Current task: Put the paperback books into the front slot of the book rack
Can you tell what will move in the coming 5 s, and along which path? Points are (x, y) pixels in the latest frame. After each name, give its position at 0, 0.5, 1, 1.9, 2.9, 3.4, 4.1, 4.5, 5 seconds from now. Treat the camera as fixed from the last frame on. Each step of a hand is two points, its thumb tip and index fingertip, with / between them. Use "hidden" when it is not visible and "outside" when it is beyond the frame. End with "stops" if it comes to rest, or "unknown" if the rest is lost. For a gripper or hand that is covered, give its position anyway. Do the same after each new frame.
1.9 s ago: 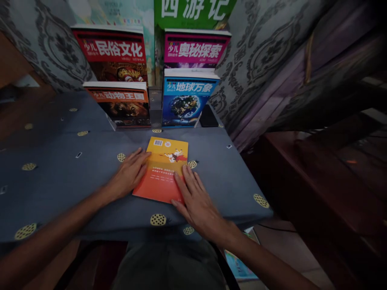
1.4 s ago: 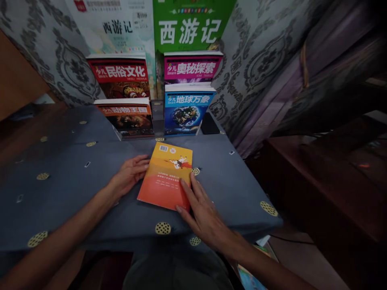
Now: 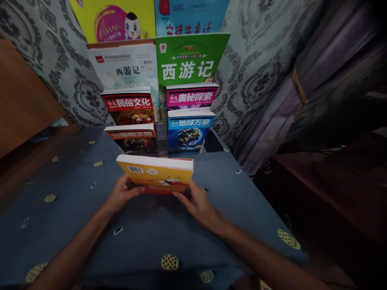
orange and yellow paperback book: (157, 177) (160, 212) (165, 206) (157, 198) (133, 155) (134, 132) (134, 131) (131, 132) (135, 136)
left hand: (148, 187)/(147, 175) (148, 197)/(155, 187) (146, 185)/(156, 178) (145, 187)/(149, 178) (119, 152)/(124, 145) (120, 133)/(121, 125) (117, 130)/(118, 120) (116, 134)/(117, 124) (117, 138)/(119, 129)
right hand: (174, 191)/(171, 181) (178, 193)/(172, 180) (174, 185)/(172, 177) (170, 187)/(168, 180) (142, 157)/(143, 153) (146, 137)/(145, 132) (149, 133)/(148, 130) (148, 133)/(149, 131) (146, 139)/(148, 132)

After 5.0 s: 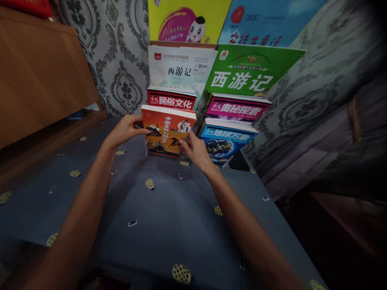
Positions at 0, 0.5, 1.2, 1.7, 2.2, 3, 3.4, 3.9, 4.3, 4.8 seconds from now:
left hand: (152, 133)/(153, 125) (152, 130)/(154, 122) (150, 133)/(149, 129) (151, 133)/(153, 126) (153, 131)/(149, 105) (156, 127)/(159, 110) (156, 126)/(154, 106) (154, 125)/(150, 106) (155, 125)/(149, 113) (154, 125)/(152, 120)
right hand: (177, 140)/(179, 133) (180, 141)/(182, 138) (180, 143)/(182, 141) (180, 144)/(183, 143) (181, 144)/(184, 142) (184, 137)/(184, 131) (180, 131)/(183, 115) stops

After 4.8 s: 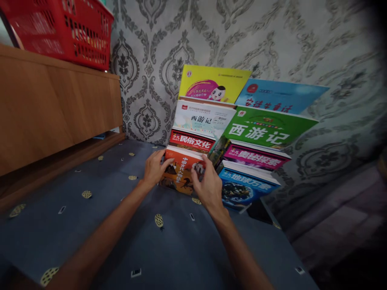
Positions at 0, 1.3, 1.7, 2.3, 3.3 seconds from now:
right hand: (195, 168)/(201, 155) (190, 169)/(201, 155) (191, 170)/(212, 157) (189, 176)/(204, 164) (194, 158)/(199, 152)

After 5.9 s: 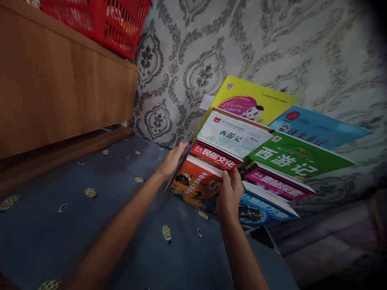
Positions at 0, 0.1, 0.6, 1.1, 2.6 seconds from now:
left hand: (182, 141)/(191, 142) (181, 142)/(189, 144) (184, 169)/(195, 165) (186, 168)/(196, 160) (171, 161)/(177, 159)
right hand: (224, 170)/(226, 161) (224, 170)/(226, 161) (223, 173)/(223, 165) (224, 174)/(225, 165) (214, 202)/(228, 185)

